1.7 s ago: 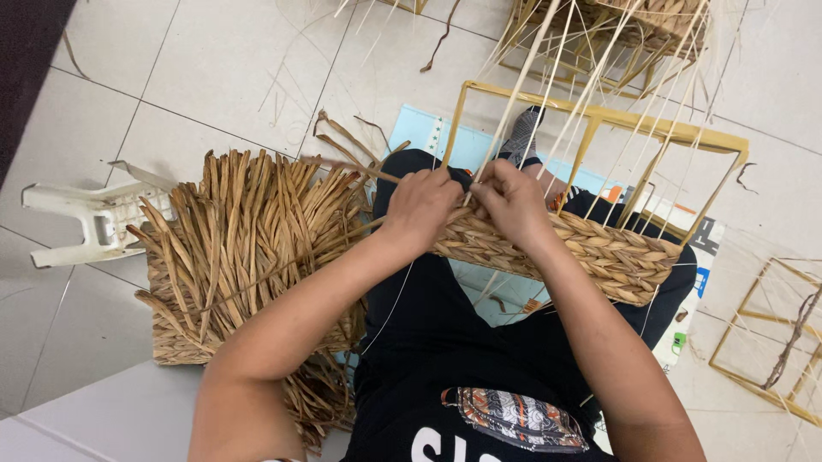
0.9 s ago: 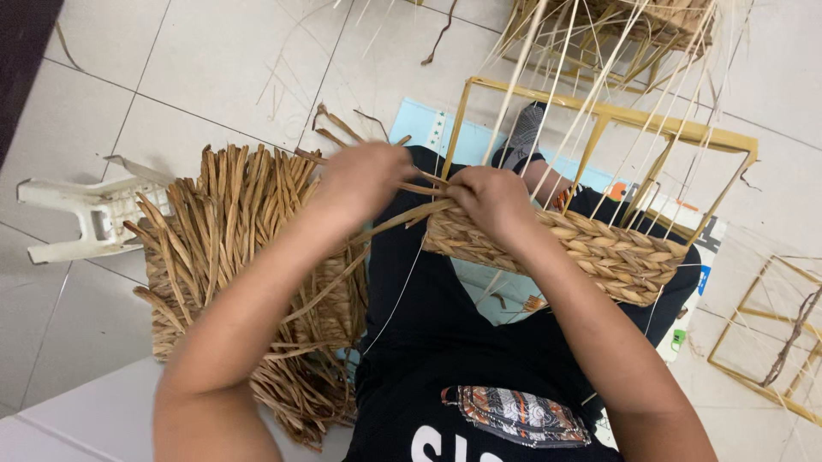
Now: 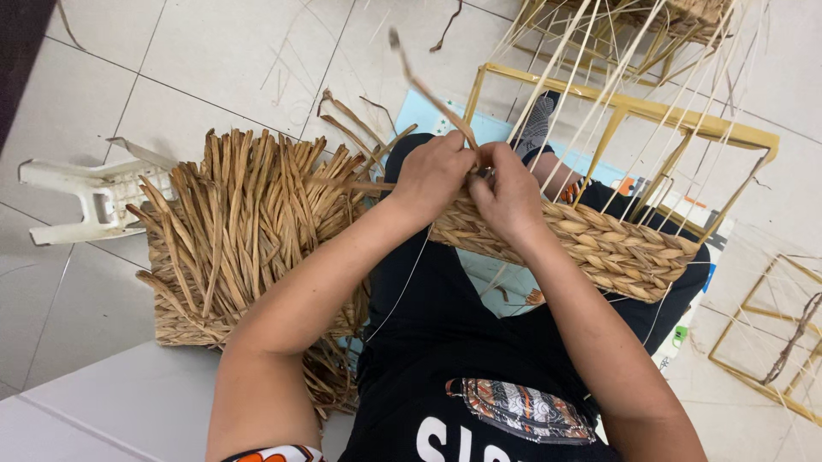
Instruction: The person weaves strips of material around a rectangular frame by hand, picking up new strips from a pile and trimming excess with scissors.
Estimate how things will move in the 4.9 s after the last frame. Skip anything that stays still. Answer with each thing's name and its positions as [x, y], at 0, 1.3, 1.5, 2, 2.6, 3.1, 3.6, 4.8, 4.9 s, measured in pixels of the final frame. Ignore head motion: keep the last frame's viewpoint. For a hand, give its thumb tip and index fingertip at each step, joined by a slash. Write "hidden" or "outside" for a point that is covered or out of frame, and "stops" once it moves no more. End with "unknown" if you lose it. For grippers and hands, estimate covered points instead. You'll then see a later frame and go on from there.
left hand: [468, 173]/[467, 164] [428, 164]/[434, 159] [438, 167]/[437, 163] [391, 136]/[393, 137] [283, 94]/[316, 92] [502, 263]/[493, 222] [445, 218]/[428, 186] [445, 186]/[443, 180] [444, 187]/[441, 180]
right hand: [475, 177]/[482, 156] [549, 151]/[543, 158] [535, 169]/[525, 176] [510, 191]/[516, 169] [508, 193]/[501, 186] [499, 203]/[494, 213] [503, 195]/[491, 207] stops

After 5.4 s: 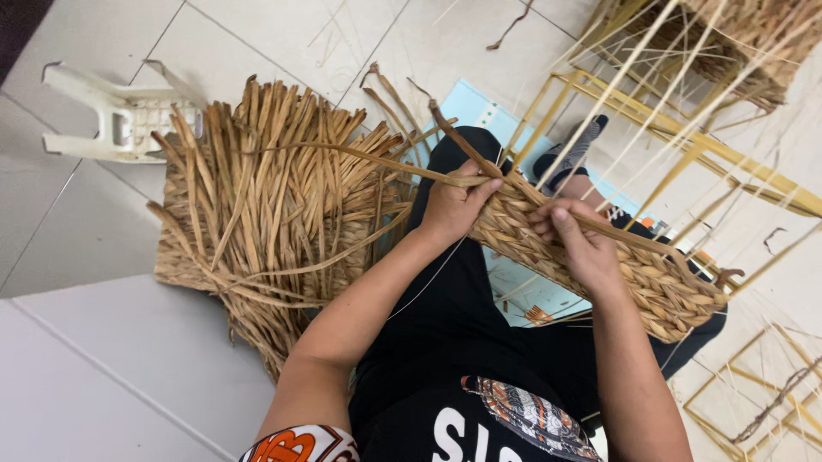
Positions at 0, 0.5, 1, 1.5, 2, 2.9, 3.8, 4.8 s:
partly woven yellow rectangular basket frame: [642, 221] [618, 217] [604, 202] [613, 234] [621, 248] [642, 215] [642, 270] [638, 259]
thin pale reed stick: hidden hidden hidden hidden hidden hidden [462, 260] [545, 213]
left hand: [500, 182]/[495, 173] [334, 196]/[334, 190] [309, 163]/[309, 160] [374, 104]/[374, 103] [373, 159]/[372, 156] [389, 110]/[395, 103] [370, 285]/[380, 283] [462, 236]/[465, 236]
right hand: [558, 209]/[542, 213] [570, 206]/[549, 204] [572, 205]/[550, 204] [603, 265]/[575, 271] [586, 264]/[566, 278] [586, 240]/[564, 241] [488, 258]/[472, 242] [594, 217]/[587, 205]

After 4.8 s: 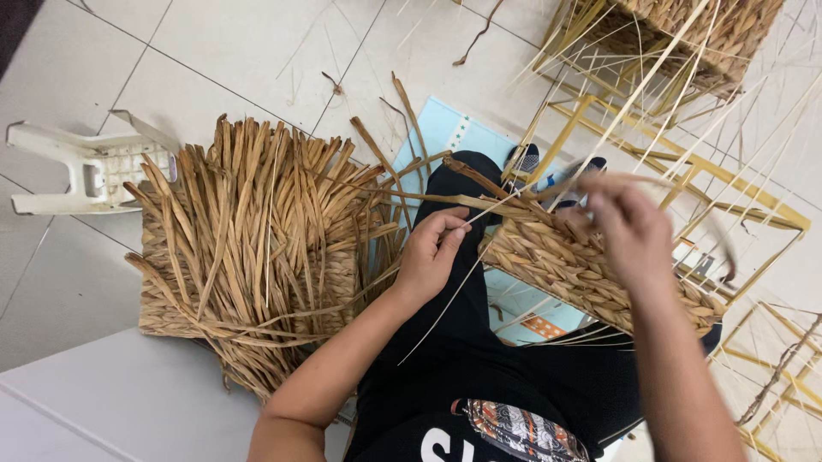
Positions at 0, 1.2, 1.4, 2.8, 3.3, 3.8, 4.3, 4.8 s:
partly woven yellow rectangular basket frame: [636, 231] [633, 251] [626, 247] [633, 246] [637, 240] stops
thin pale reed stick: [539, 195] [575, 196] [629, 234] [227, 250] stops
left hand: [461, 230]/[464, 230] [455, 225]/[453, 227] [468, 231]/[464, 228] [436, 165]/[435, 162] [490, 215]/[495, 204] [483, 219]/[492, 207] [494, 226]/[503, 207] [489, 227]/[500, 213]
right hand: [587, 196]/[580, 185] [578, 180]/[580, 170] [551, 128]/[554, 97] [339, 394]/[293, 372] [504, 163]/[506, 161] [491, 178]/[486, 169] [475, 172]/[471, 168] [513, 191]/[512, 184]

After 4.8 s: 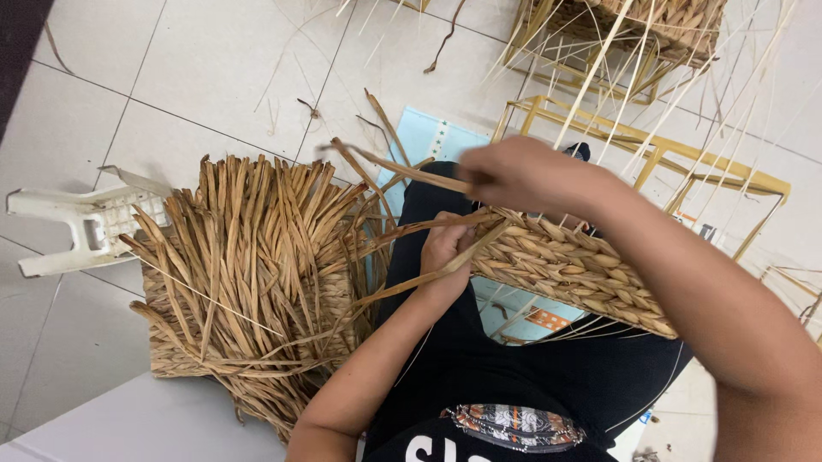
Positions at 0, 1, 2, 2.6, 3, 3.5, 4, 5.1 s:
partly woven yellow rectangular basket frame: [623, 225] [607, 221] [610, 224] [610, 228] [604, 229] [616, 226] [614, 228] [608, 227]
left hand: [471, 232]/[479, 216] [465, 191]/[466, 194] [473, 196]/[482, 195] [476, 193]/[489, 194] [472, 195]/[470, 188] [483, 199]/[503, 186] [478, 208]/[491, 200] [495, 199]/[499, 188]
right hand: [485, 194]/[484, 186] [524, 292]/[528, 279] [514, 205]/[498, 189] [511, 198]/[515, 188] [520, 209]/[516, 199] [603, 344]/[600, 284] [680, 294]/[759, 272] [505, 193]/[510, 179]

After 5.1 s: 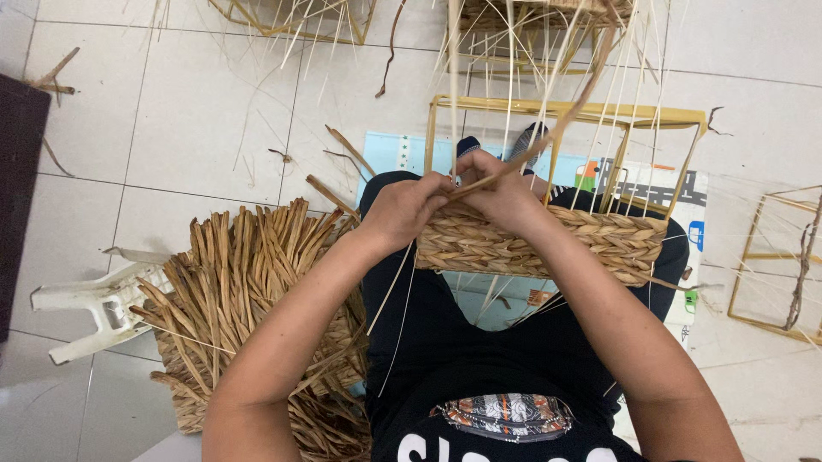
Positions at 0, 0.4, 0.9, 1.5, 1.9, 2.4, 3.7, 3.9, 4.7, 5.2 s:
partly woven yellow rectangular basket frame: [555, 203] [548, 200] [552, 199] [553, 198] [546, 201] [550, 201] [543, 201] stops
left hand: [446, 201]/[446, 190] [441, 185]/[439, 180] [443, 195]/[443, 189] [457, 191]/[453, 182] [460, 210]/[472, 203] [467, 206]/[467, 197] [475, 198]/[480, 196] [473, 212]/[480, 206] [478, 193]/[476, 186] [484, 195]/[477, 195]
right hand: [453, 193]/[456, 179] [459, 205]/[451, 202] [587, 162]/[599, 129] [512, 229]/[517, 220] [506, 221]/[520, 222] [479, 189]/[471, 178] [502, 232]/[509, 218] [506, 221]/[513, 208] [557, 198]/[583, 160] [530, 216]/[530, 200]

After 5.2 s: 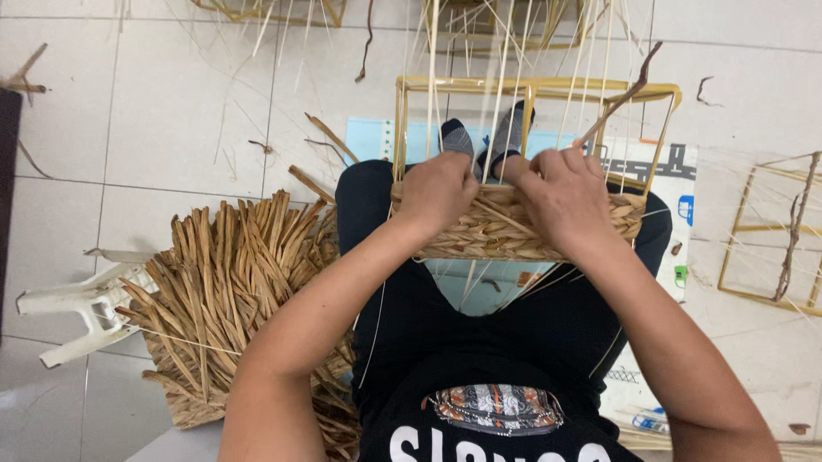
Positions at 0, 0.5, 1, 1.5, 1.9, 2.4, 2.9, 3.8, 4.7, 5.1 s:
partly woven yellow rectangular basket frame: [527, 180] [525, 182] [529, 183] [528, 183] [531, 185] [525, 185] [524, 184] [525, 179] [537, 167] [536, 168]
left hand: [472, 178]/[464, 179] [472, 184]/[476, 181] [482, 191]/[474, 183] [480, 199]/[475, 181] [485, 186]/[478, 179] [481, 192]/[477, 190] [491, 177]/[499, 162] [499, 178]/[494, 170] [272, 179]/[259, 168] [220, 291]/[210, 285]
right hand: [519, 197]/[518, 181] [500, 217]/[515, 209] [500, 214]/[497, 208] [493, 173]/[496, 160] [558, 169]/[533, 193] [593, 179]/[612, 157] [518, 207]/[521, 192] [528, 175]/[515, 180] [593, 194]/[618, 196] [591, 198]/[607, 197]

